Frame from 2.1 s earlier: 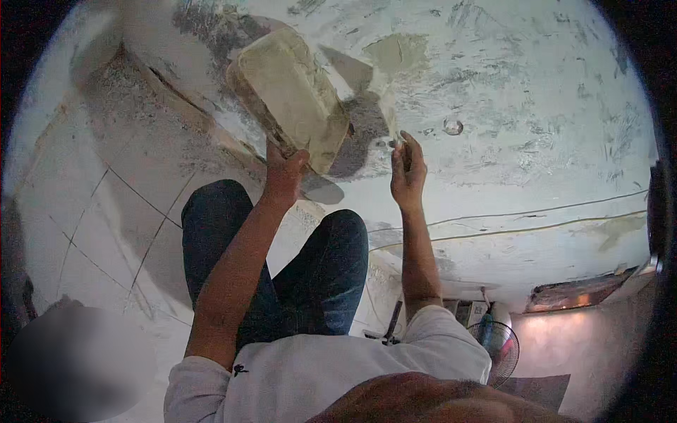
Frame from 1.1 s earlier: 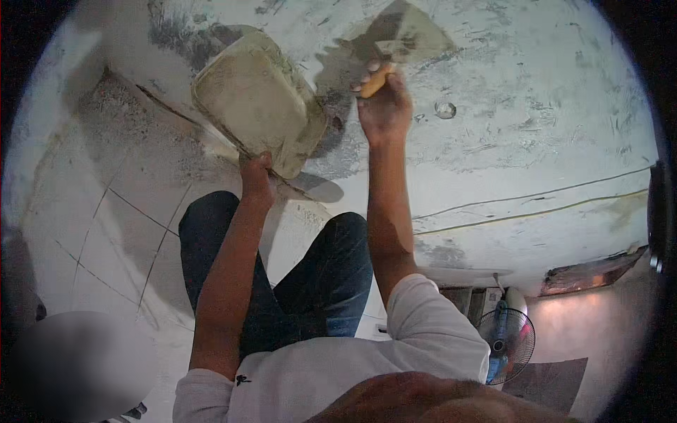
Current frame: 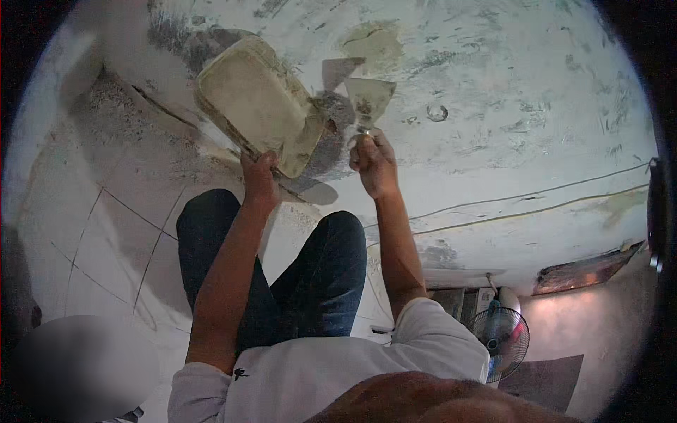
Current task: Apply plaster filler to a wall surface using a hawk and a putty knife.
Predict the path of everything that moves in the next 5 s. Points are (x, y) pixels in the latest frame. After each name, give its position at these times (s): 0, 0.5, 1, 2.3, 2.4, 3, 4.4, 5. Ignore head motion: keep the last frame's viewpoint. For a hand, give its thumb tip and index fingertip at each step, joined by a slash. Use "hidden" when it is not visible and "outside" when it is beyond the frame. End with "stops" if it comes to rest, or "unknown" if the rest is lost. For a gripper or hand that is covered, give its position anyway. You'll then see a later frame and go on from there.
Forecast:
rectangular plastic plaster tray: (260, 105) (257, 102) (260, 105) (269, 119) (271, 119) (268, 122) (268, 104) (272, 104)
putty knife with orange handle: (368, 114) (372, 60) (380, 95) (332, 173) (332, 172) (344, 141) (368, 121) (395, 97)
left hand: (277, 156)/(266, 134) (272, 155)/(263, 136) (274, 152)/(262, 133) (271, 154)/(267, 137) (271, 154)/(268, 136) (275, 153)/(264, 136) (293, 161)/(274, 134) (301, 163)/(288, 139)
right hand: (370, 137)/(365, 135) (371, 84)/(363, 82) (388, 122)/(390, 110) (354, 183)/(342, 185) (357, 184)/(344, 185) (363, 158)/(360, 145) (380, 150)/(374, 140) (402, 126)/(406, 110)

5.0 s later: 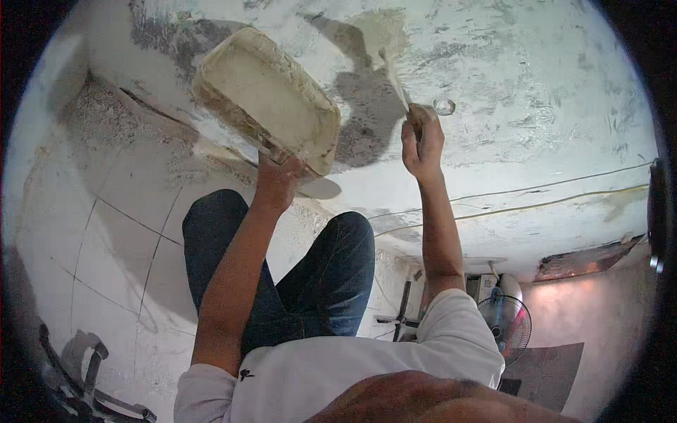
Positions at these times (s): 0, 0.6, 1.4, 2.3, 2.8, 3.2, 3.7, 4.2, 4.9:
putty knife with orange handle: (400, 91) (407, 105) (417, 60) (399, 104) (407, 39) (363, 99) (414, 26) (382, 66) (360, 68)
right hand: (408, 121)/(413, 104) (410, 134)/(412, 120) (417, 94)/(418, 75) (402, 130)/(392, 126) (423, 70)/(411, 68) (378, 117)/(368, 119) (416, 54)/(406, 49) (394, 109)/(391, 82) (370, 90)/(358, 89)

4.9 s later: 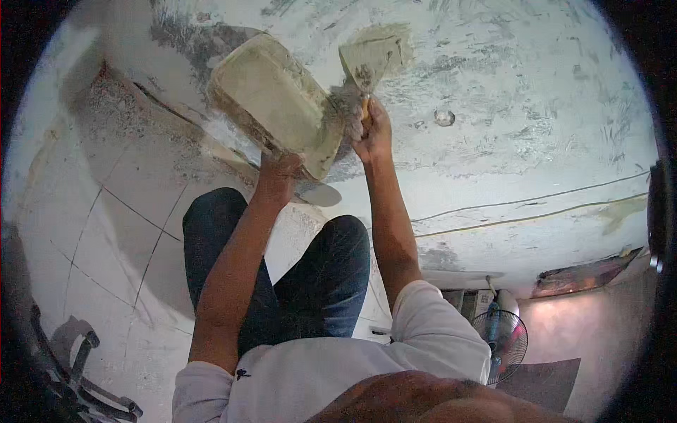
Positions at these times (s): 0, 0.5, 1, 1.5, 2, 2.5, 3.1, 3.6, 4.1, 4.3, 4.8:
putty knife with orange handle: (366, 78) (402, 112) (429, 58) (404, 77) (382, 121) (383, 72) (390, 77) (401, 121) (409, 71) (420, 51) (373, 76)
right hand: (375, 100)/(364, 99) (412, 128)/(402, 126) (430, 91)/(427, 73) (409, 115)/(408, 88) (393, 148)/(380, 141) (393, 98)/(379, 90) (400, 113)/(405, 89) (405, 153)/(405, 137) (430, 99)/(417, 89) (440, 86)/(427, 80) (384, 102)/(374, 98)

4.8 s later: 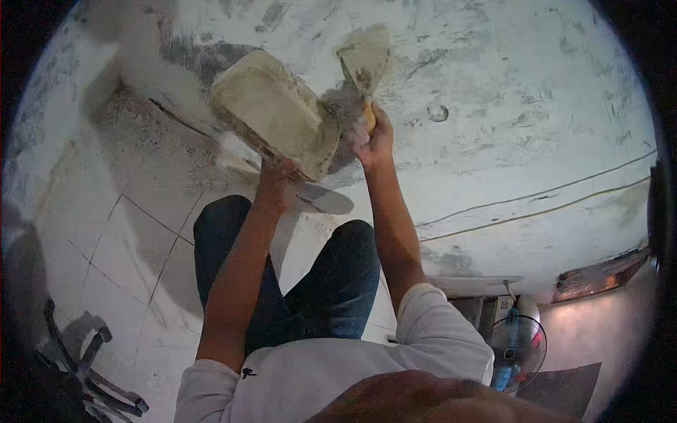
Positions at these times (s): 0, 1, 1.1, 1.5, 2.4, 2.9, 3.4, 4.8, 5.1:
putty knife with orange handle: (365, 79) (372, 128) (366, 131) (351, 109) (408, 63) (380, 74) (353, 119) (378, 73) (370, 131)
left hand: (296, 162)/(285, 141) (300, 168)/(289, 142) (298, 165)/(285, 143) (287, 164)/(277, 137) (279, 160)/(278, 153) (284, 161)/(275, 149) (290, 171)/(281, 153) stops
right hand: (378, 103)/(368, 101) (374, 159)/(378, 135) (378, 158)/(371, 144) (355, 131)/(350, 128) (402, 93)/(403, 80) (388, 115)/(385, 91) (357, 143)/(351, 138) (387, 114)/(384, 88) (375, 153)/(376, 137)

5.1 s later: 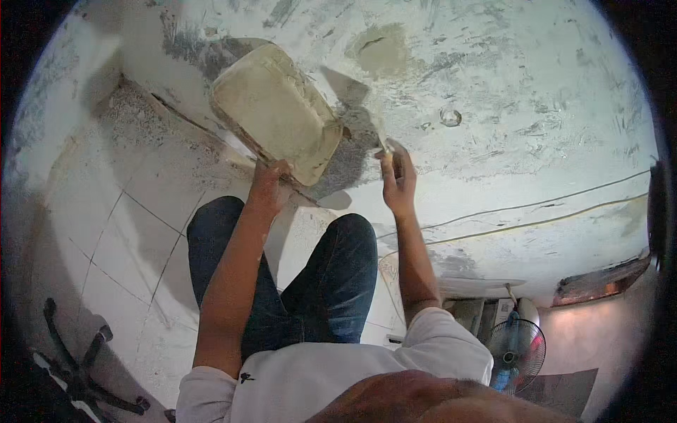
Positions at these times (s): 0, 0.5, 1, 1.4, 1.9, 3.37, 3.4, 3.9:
rectangular plastic plaster tray: (276, 113) (274, 111) (275, 115) (275, 126) (251, 146) (308, 189) (305, 188) (292, 199)
putty knife with orange handle: (381, 133) (363, 79) (440, 84) (362, 154) (327, 176) (356, 218) (353, 219) (319, 239)
round-tipped steel trowel: (323, 198) (324, 196) (326, 196) (326, 186) (345, 179) (327, 267) (326, 267) (320, 276)
left hand: (295, 174)/(290, 158) (286, 167)/(283, 155) (281, 162)/(283, 148) (276, 176)/(277, 153) (259, 210)/(255, 183) (290, 219)/(265, 192) (290, 221)/(265, 192) (293, 245)/(251, 209)
right hand: (386, 157)/(387, 140) (368, 106)/(360, 105) (432, 117)/(421, 100) (374, 181)/(361, 166) (349, 202)/(330, 192) (387, 228)/(380, 222) (384, 231)/(376, 225) (353, 244)/(345, 243)

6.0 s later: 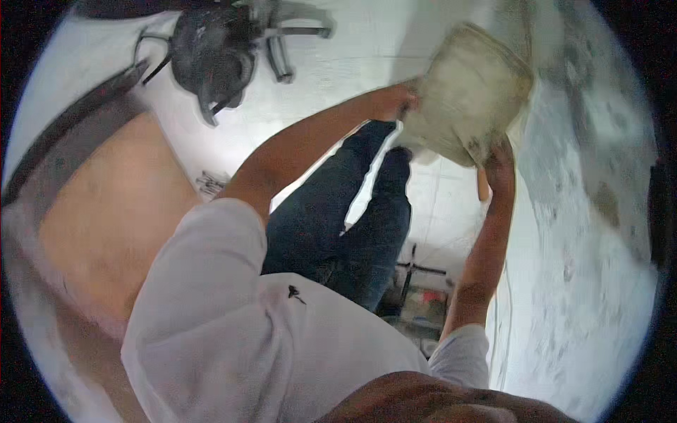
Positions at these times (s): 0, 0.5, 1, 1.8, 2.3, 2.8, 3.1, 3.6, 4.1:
rectangular plastic plaster tray: (468, 95) (469, 107) (472, 129) (485, 51) (439, 33) (438, 33) (447, 35) (453, 32) (455, 46)
putty knife with orange handle: (476, 157) (473, 161) (470, 180) (484, 110) (446, 82) (442, 79) (454, 83) (462, 80) (454, 96)
black office swivel chair: (217, 51) (214, 54) (227, 68) (229, 61) (225, 58) (219, 53) stops
left hand: (420, 109)/(433, 97) (213, 66)/(204, 61) (242, 82)/(230, 92) (240, 74)/(217, 72) (240, 61)/(224, 56) (237, 50)/(218, 41) (205, 65)/(184, 62) (225, 37)/(208, 35) (221, 35)/(206, 22)
right hand: (494, 139)/(490, 123) (492, 150)/(489, 137) (484, 176)/(489, 160) (506, 96)/(502, 90) (457, 63)/(464, 62) (451, 60)/(459, 59) (464, 63)/(467, 62) (483, 66)/(479, 62) (469, 85)/(471, 77)

